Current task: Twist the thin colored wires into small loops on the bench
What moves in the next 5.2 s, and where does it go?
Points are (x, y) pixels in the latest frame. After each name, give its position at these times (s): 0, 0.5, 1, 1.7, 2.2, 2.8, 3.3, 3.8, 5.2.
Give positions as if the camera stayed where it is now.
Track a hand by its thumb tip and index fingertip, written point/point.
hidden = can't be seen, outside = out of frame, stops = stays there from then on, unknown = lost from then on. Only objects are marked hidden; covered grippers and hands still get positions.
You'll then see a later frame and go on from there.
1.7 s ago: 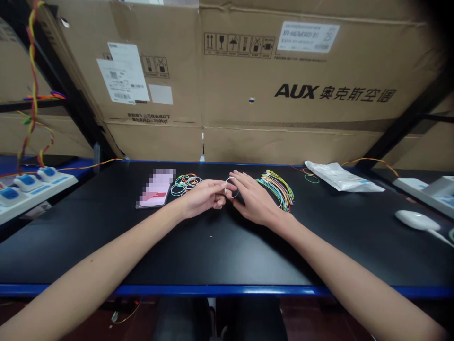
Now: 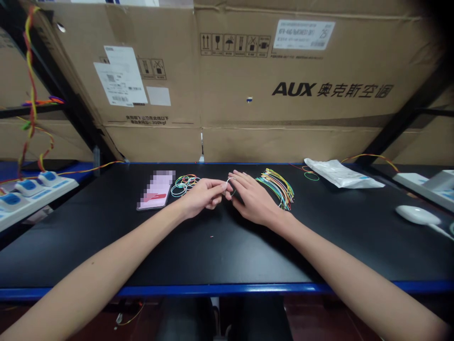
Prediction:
thin white wire: (228, 187) (228, 187) (229, 187) (226, 181) (232, 189) (234, 193) stops
left hand: (230, 187)/(232, 191) (230, 188)/(234, 193) (226, 187)/(230, 190) (221, 178)/(224, 180) (230, 187)/(233, 192) (233, 190)/(237, 195) (233, 188)/(239, 192) (235, 192)/(235, 199) (234, 189)/(233, 197)
right hand: (233, 197)/(226, 181) (233, 198)/(226, 181) (233, 199)/(227, 183) (239, 191)/(229, 186) (237, 184)/(232, 183) (240, 188)/(234, 190) (241, 185)/(236, 187) stops

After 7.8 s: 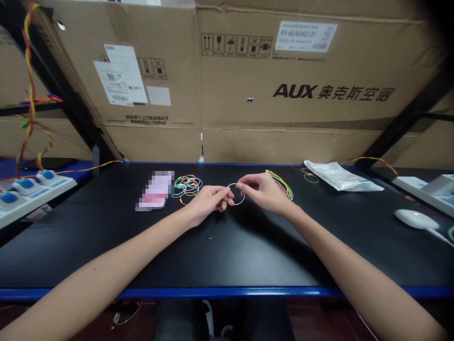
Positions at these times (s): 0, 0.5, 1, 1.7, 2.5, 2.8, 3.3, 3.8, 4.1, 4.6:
thin white wire: (236, 193) (237, 193) (252, 187) (249, 179) (257, 187) (258, 190) (261, 191) (266, 196) (270, 195) (272, 195)
left hand: (233, 191)/(233, 200) (230, 185)/(231, 196) (231, 194)/(232, 194) (232, 210)/(231, 195) stops
right hand: (239, 186)/(237, 193) (240, 182)/(238, 188) (242, 177)/(241, 180) (254, 180)/(247, 176) (252, 174)/(249, 174) (255, 169)/(247, 179) (258, 186)/(254, 179) (258, 186)/(264, 177) (261, 187)/(271, 177) (263, 186)/(273, 177)

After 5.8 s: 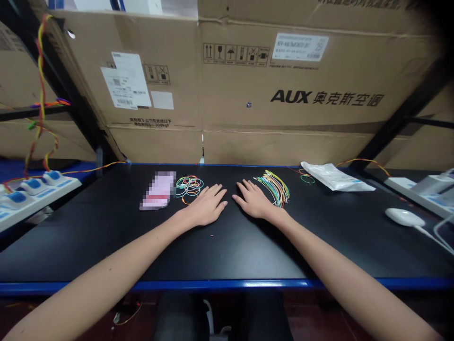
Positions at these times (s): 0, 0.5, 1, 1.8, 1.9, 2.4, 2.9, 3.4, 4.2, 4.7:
green wire loop: hidden hidden hidden (206, 184) (206, 185) (216, 189) (228, 193) (233, 199) (230, 193) (231, 194)
left hand: (227, 204)/(228, 192) (227, 204)/(227, 193) (227, 204)/(226, 192) (208, 188)/(208, 178) (208, 188)/(209, 178) (210, 181)/(210, 186) (230, 208)/(227, 187) (228, 205)/(229, 196) (225, 196)/(226, 196) (229, 202)/(231, 202)
right hand: (233, 197)/(237, 184) (235, 200)/(237, 186) (235, 200)/(236, 186) (235, 200)/(235, 187) (235, 200)/(235, 188) (235, 200)/(235, 188) (241, 195)/(235, 190) (235, 197)/(233, 194) (238, 184)/(234, 188) (234, 189)/(233, 194)

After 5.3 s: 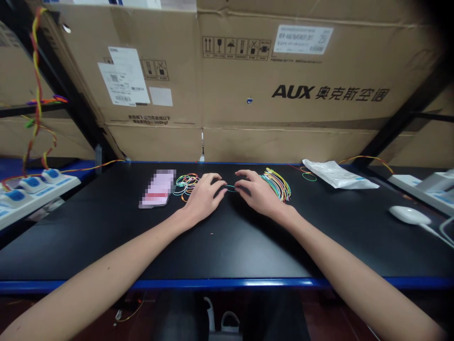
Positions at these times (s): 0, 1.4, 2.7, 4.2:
left hand: (225, 190)/(228, 185) (226, 195)/(226, 200) (226, 191)/(225, 196) (233, 201)/(236, 181)

